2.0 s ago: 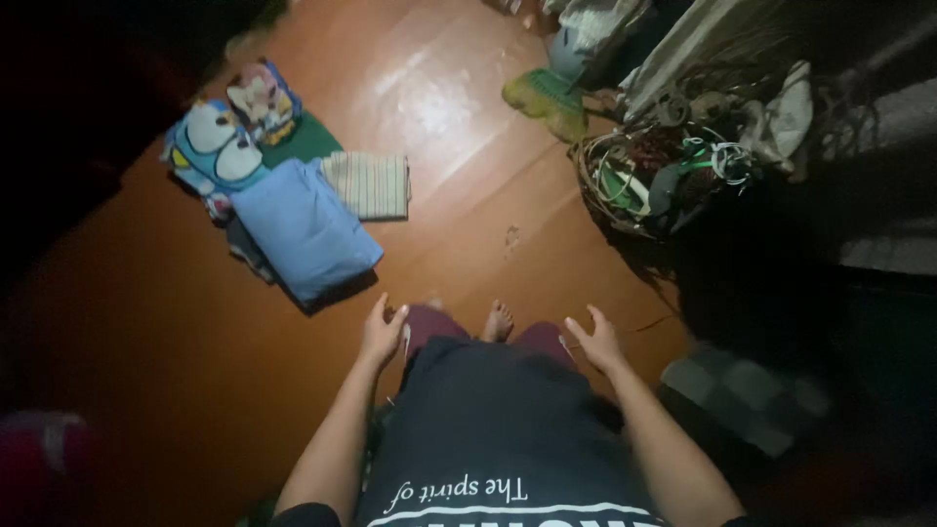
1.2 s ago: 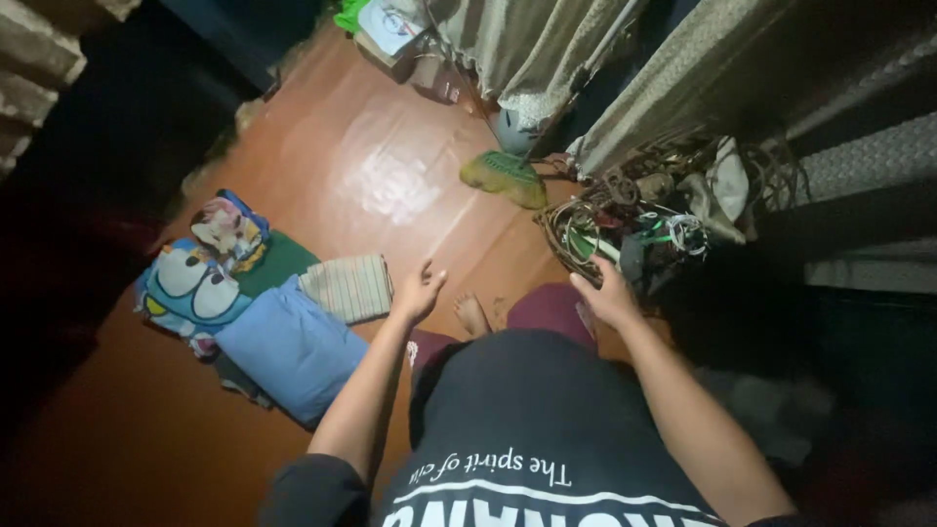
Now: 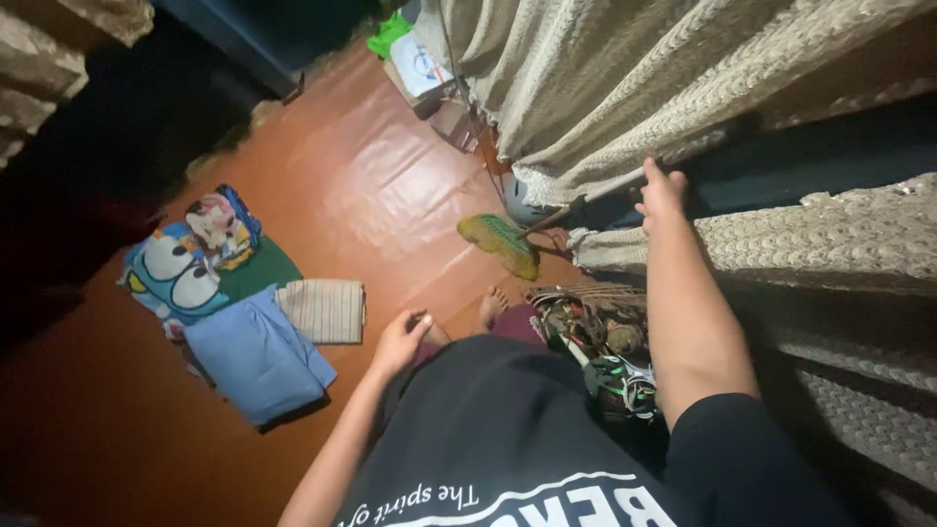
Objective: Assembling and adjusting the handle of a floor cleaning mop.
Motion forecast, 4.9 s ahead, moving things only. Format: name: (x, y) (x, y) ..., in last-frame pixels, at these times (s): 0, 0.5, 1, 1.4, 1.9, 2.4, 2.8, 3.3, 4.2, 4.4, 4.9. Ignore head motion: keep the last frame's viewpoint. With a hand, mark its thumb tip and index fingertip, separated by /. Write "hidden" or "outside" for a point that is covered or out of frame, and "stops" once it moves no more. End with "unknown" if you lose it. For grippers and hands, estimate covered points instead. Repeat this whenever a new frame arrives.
green-headed broom with white handle: (577, 203) (575, 233) (493, 295) (445, 309) (404, 367) (327, 491) outside outside outside outside outside
left hand: (430, 319)/(426, 312) (429, 317)/(424, 306) (370, 347)/(377, 321) (332, 433)/(332, 448) (283, 511)/(288, 512) outside outside outside outside outside outside
right hand: (646, 159)/(656, 170) (652, 200)/(658, 215) (461, 310)/(467, 302) (369, 375)/(388, 355) (324, 498)/(345, 463) outside outside outside outside outside outside

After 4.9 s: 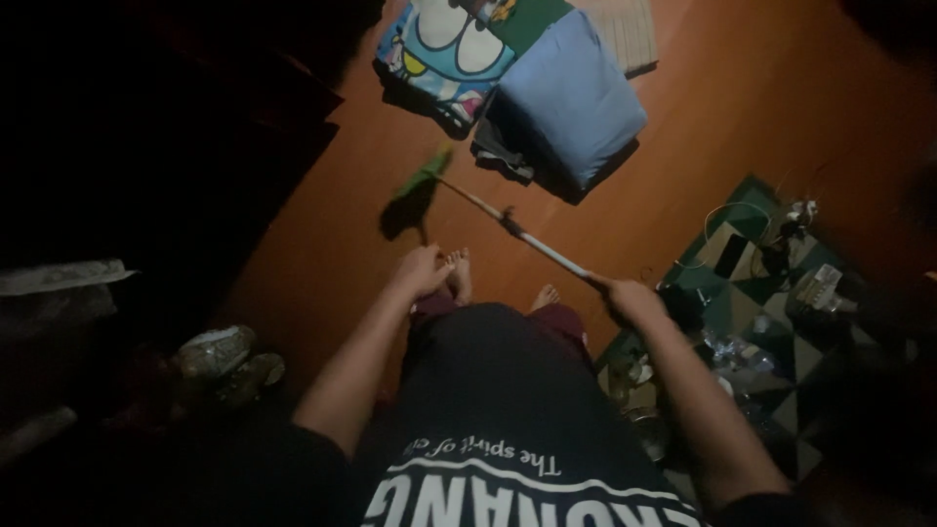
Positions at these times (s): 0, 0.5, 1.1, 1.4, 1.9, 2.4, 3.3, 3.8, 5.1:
green-headed broom with white handle: (511, 225) (589, 280) (599, 307) (601, 307) (655, 249) (708, 155) (775, 94) outside (809, 7)
left hand: (451, 266)/(437, 253) (484, 269)/(468, 255) (509, 272)/(495, 252) (503, 273)/(488, 254) (525, 237)/(517, 216) (552, 194)/(543, 173) (640, 166)/(627, 146) (680, 146)/(665, 125) (699, 141)/(674, 126)
right hand: (605, 290)/(589, 274) (704, 377)/(666, 342) (657, 421)/(647, 399) (658, 399)/(649, 381) (678, 337)/(679, 318) (689, 240)/(695, 220) (728, 180)/(731, 158) (935, 78)/(922, 72) (784, 116)/(788, 90)

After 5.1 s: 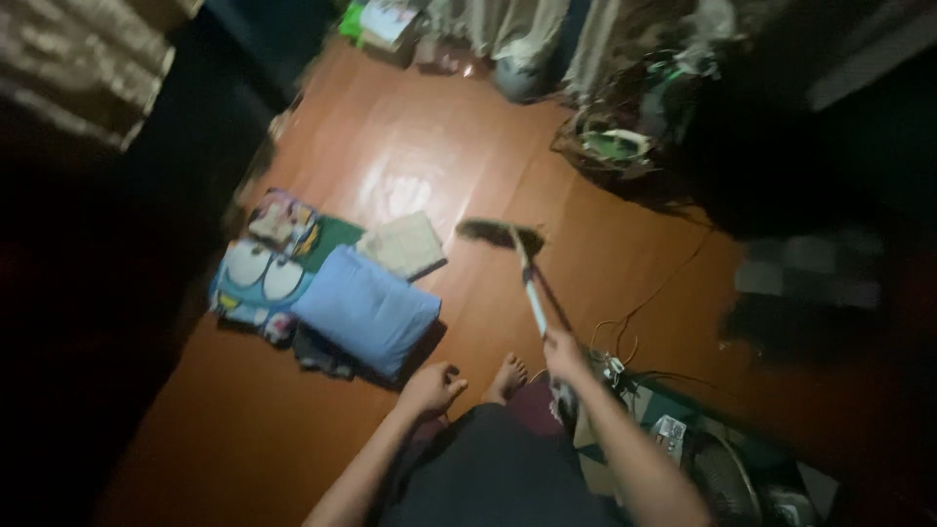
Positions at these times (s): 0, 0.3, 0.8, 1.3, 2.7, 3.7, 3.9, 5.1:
green-headed broom with white handle: (527, 275) (506, 237) (404, 352) (354, 466) outside outside (360, 500) (505, 295)
left hand: (465, 382)/(453, 372) (460, 370)/(458, 364) (399, 423)/(396, 386) outside/(291, 506) outside outside outside (472, 389)/(479, 374)
right hand: (548, 343)/(546, 324) (510, 301)/(507, 286) (402, 384)/(411, 363) (393, 463)/(388, 451) outside/(86, 526) outside outside/(361, 524) (493, 355)/(488, 331)

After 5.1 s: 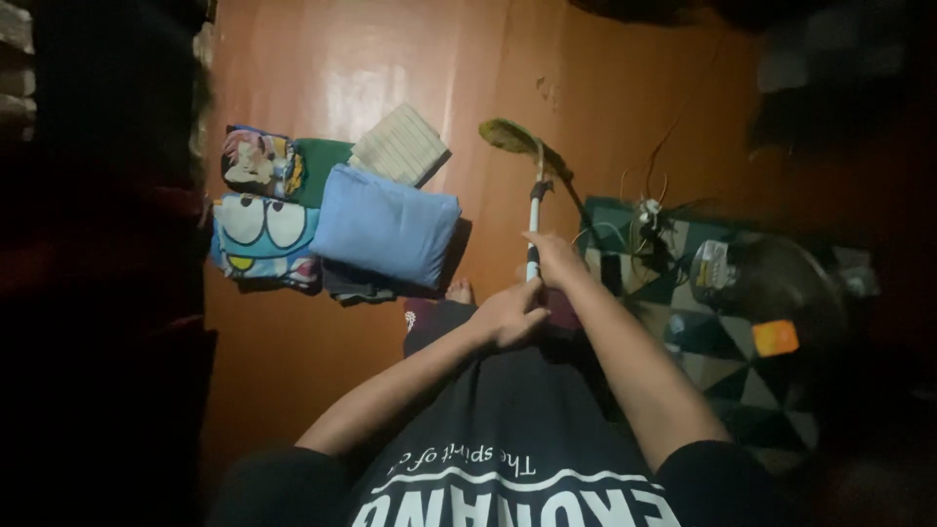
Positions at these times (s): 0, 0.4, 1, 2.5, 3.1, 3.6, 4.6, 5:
green-headed broom with white handle: (539, 190) (553, 89) outside outside outside outside outside outside
left hand: (544, 316)/(541, 294) (582, 201)/(557, 175) (537, 70)/(518, 67) outside outside outside outside outside
right hand: (536, 262)/(521, 236) (553, 169)/(549, 160) (616, 43)/(600, 22) outside outside outside outside (54, 6)/outside

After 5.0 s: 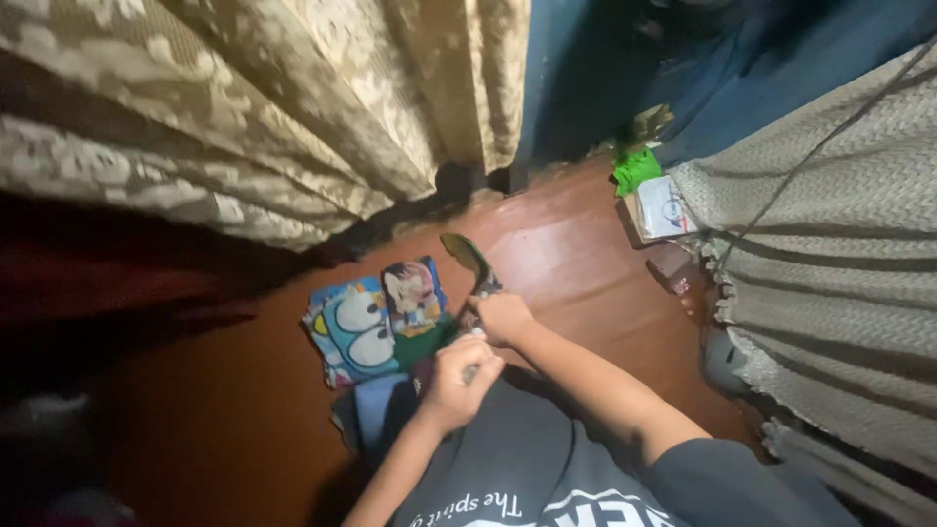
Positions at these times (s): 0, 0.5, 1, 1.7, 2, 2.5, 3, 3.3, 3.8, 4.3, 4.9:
green-headed broom with white handle: (485, 288) (468, 234) (466, 254) (615, 303) (704, 401) (762, 508) (709, 475) (696, 453) (622, 361) (582, 297) (755, 454)
left hand: (496, 356)/(485, 368) (413, 312)/(403, 324) (443, 310)/(428, 317) (612, 370)/(591, 357) (708, 484)/(685, 463) outside (620, 451)/(615, 444) (623, 480)/(626, 471) (561, 372)/(565, 349) (575, 366)/(595, 322) (716, 517)/(741, 486)
right hand: (472, 333)/(470, 308) (452, 280)/(456, 266) (447, 296)/(455, 281) (579, 313)/(585, 311) (647, 394)/(654, 388) (685, 475)/(701, 466) (633, 441)/(634, 435) (619, 424)/(629, 423) (632, 496)/(639, 488) (643, 382)/(640, 375) outside

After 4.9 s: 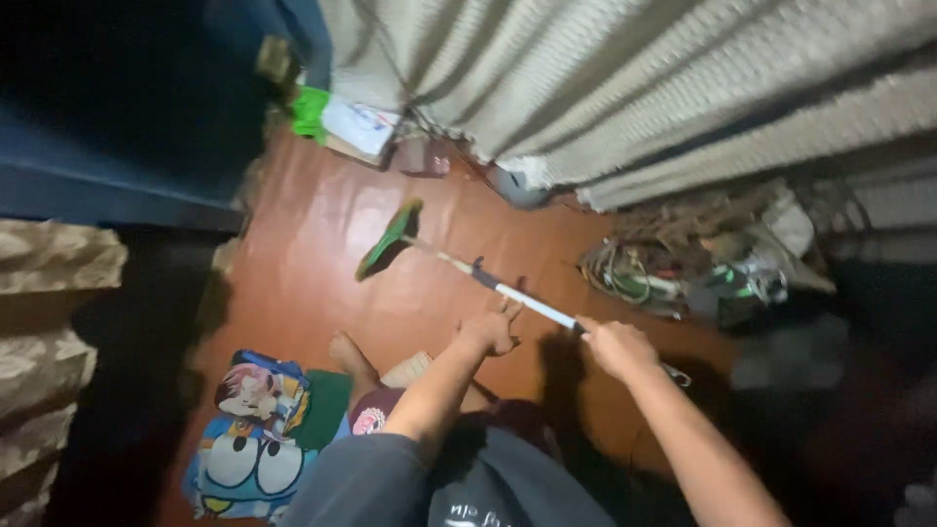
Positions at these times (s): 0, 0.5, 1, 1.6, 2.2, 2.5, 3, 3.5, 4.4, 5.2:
green-headed broom with white handle: (486, 278) (559, 311) (360, 332) (256, 346) (361, 315) (442, 322) (579, 342) (568, 360) (339, 351) (219, 316)
left hand: (517, 342)/(519, 298) (450, 335)/(442, 307) (278, 391)/(270, 376) (190, 413)/(190, 397) (247, 356)/(248, 336) (347, 346)/(349, 322) (462, 366)/(459, 343) (476, 361)/(469, 340) (275, 409)/(269, 393) (163, 422)/(162, 409)
right hand: (588, 336)/(579, 320) (639, 412)/(640, 403) (447, 341)/(445, 335) (332, 340)/(324, 335) (423, 360)/(415, 337) (490, 380)/(483, 354) (623, 409)/(614, 383) (626, 433)/(616, 403) (434, 373)/(416, 352) (280, 295)/(276, 294)

